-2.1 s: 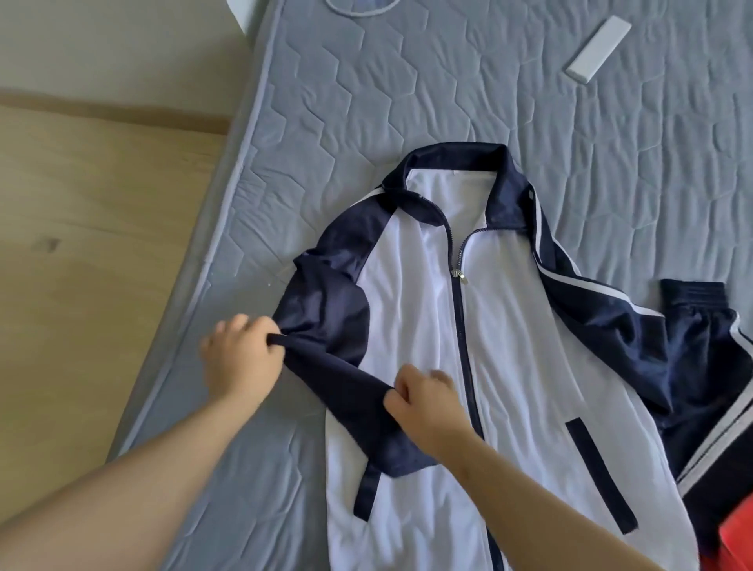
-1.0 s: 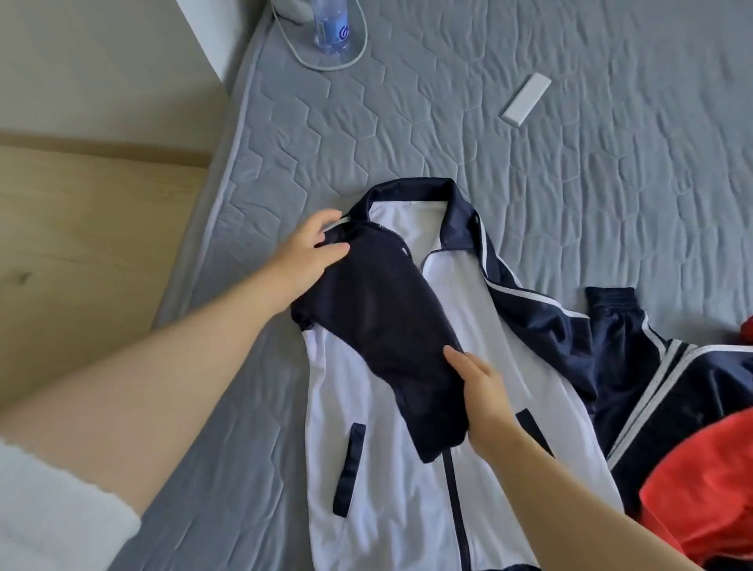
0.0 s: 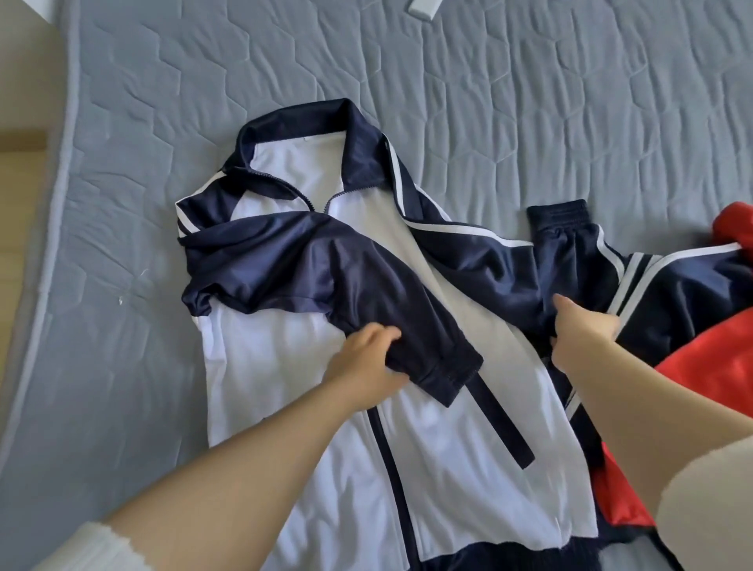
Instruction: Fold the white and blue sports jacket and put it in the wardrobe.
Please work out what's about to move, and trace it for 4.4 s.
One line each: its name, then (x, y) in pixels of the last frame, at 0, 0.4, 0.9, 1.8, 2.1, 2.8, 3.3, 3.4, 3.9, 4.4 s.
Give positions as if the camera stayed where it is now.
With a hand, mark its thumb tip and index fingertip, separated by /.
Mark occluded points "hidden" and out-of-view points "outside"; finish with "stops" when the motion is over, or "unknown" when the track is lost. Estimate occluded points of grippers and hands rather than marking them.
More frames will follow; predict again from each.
white and navy sports jacket: (365, 341) (371, 348) (361, 360) (333, 329) (345, 338) (348, 340) (353, 337) (353, 342) (357, 345) (343, 346)
left hand: (403, 367)/(395, 331) (365, 279)/(374, 278) (275, 354)/(279, 359) (163, 282)/(171, 262) (255, 345)/(201, 294) (191, 294)/(199, 287) (287, 354)/(299, 305) (301, 392)/(310, 341) outside/(360, 524) (251, 554)/(273, 542)
right hand: (555, 296)/(582, 312) (526, 197)/(517, 201) (422, 383)/(425, 399) (454, 200)/(458, 199) (409, 323)/(407, 274) (416, 370)/(406, 329) (450, 339)/(433, 300) (436, 371)/(415, 332) (471, 565)/(426, 491) (479, 535)/(452, 513)

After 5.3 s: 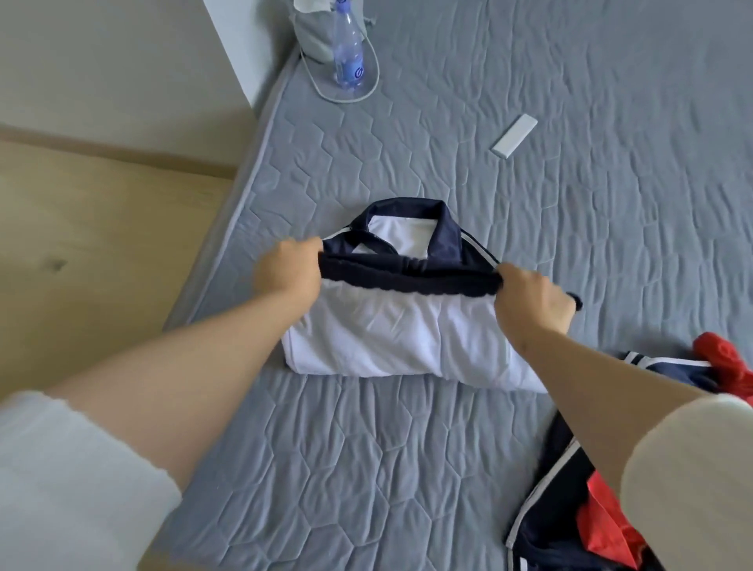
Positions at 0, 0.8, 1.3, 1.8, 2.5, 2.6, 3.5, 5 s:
white and navy sports jacket: (418, 312) (411, 285) (406, 285) (404, 376) (412, 474) (413, 469) (412, 448) (416, 317)
left hand: (298, 254)/(308, 249) (375, 254)/(349, 185) (368, 360)/(377, 318) (341, 430)/(359, 424) (351, 396)/(354, 367) (347, 383)/(343, 377) (406, 393)/(414, 333) (319, 281)/(322, 292)
right hand: (522, 288)/(502, 281) (447, 255)/(473, 198) (429, 358)/(428, 319) (443, 434)/(417, 420) (469, 404)/(475, 358) (472, 394)/(481, 372) (421, 525)/(423, 557) (517, 345)/(514, 339)

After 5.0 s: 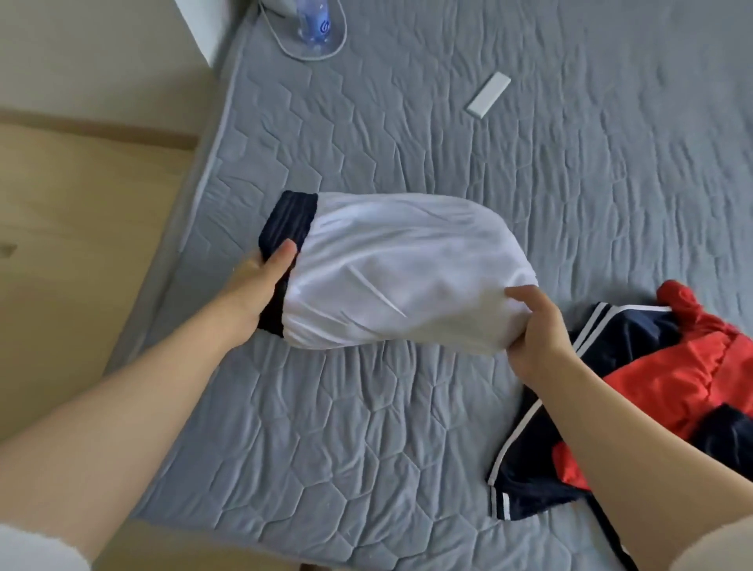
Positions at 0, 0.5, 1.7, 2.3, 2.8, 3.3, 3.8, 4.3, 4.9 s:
white and navy sports jacket: (398, 271) (370, 413) (357, 401) outside hidden hidden hidden hidden hidden
left hand: (296, 236)/(300, 252) (301, 439)/(281, 431) (274, 369)/(270, 388) unknown
right hand: (497, 293)/(494, 288) (432, 434)/(444, 437) (434, 354)/(434, 379) outside/(184, 72) unknown

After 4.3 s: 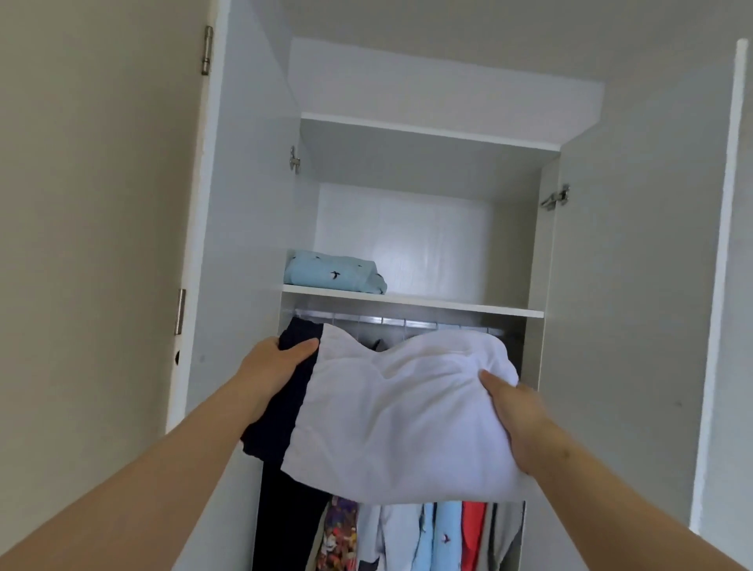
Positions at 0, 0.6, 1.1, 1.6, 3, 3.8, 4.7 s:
white and navy sports jacket: (388, 414) (417, 292) (423, 280) (429, 289) (430, 292) (405, 288) (413, 289)
left hand: (318, 334)/(312, 347) (373, 263)/(374, 272) (391, 259)/(394, 265) (400, 276)/(403, 277) (414, 291)/(413, 292) (401, 283)/(393, 287) (402, 286)/(393, 286)
right hand: (479, 370)/(481, 382) (465, 266)/(473, 270) (459, 263)/(464, 267) (463, 273)/(465, 276) (442, 285)/(449, 290) (407, 279)/(409, 288) (418, 282)/(420, 291)

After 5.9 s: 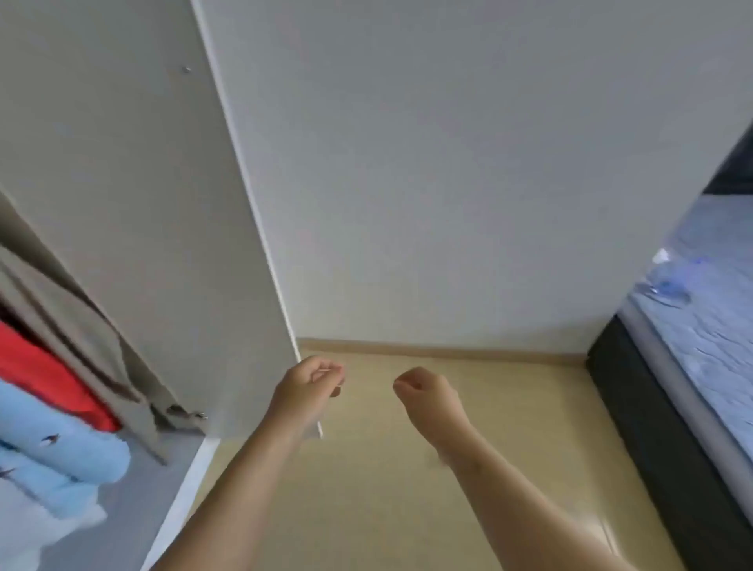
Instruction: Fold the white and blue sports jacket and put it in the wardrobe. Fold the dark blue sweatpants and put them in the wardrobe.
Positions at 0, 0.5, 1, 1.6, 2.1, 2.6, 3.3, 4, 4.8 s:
left hand: (340, 368)/(346, 371) outside outside outside outside outside outside outside outside
right hand: (399, 384)/(393, 392) outside outside outside outside outside outside outside outside

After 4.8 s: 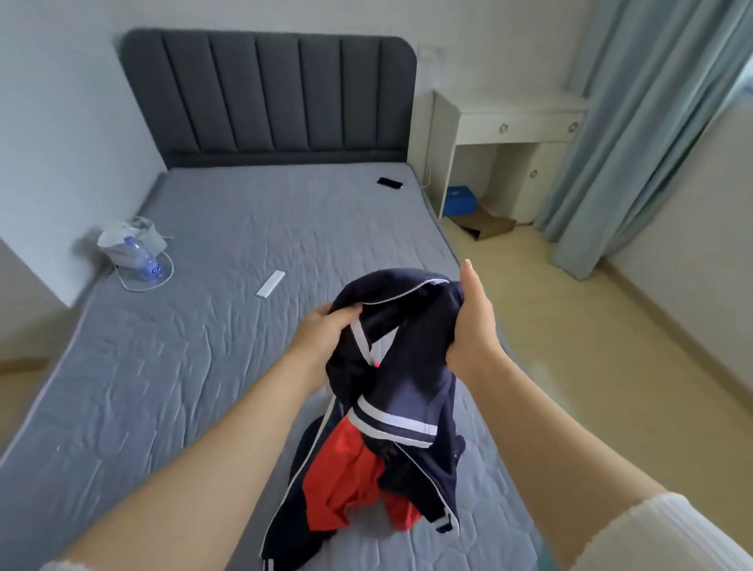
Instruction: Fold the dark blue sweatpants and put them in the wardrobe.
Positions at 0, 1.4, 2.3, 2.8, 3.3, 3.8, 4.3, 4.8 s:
dark blue sweatpants with white stripes: (406, 377) (363, 356) (339, 300) (380, 334) (339, 313) (363, 332) (349, 311) (321, 187)
left hand: (359, 308)/(365, 309) (330, 288)/(323, 283) (353, 160)/(352, 167) (326, 239)/(333, 250) (329, 168)/(346, 161) (354, 261)/(369, 182) (323, 179)/(319, 172) outside
right hand: (451, 259)/(427, 283) (379, 320)/(377, 331) (372, 229)/(358, 230) (382, 207)/(384, 208) (371, 240)/(364, 234) (371, 224)/(373, 225) (362, 276)/(354, 242) (399, 44)/(382, 34)

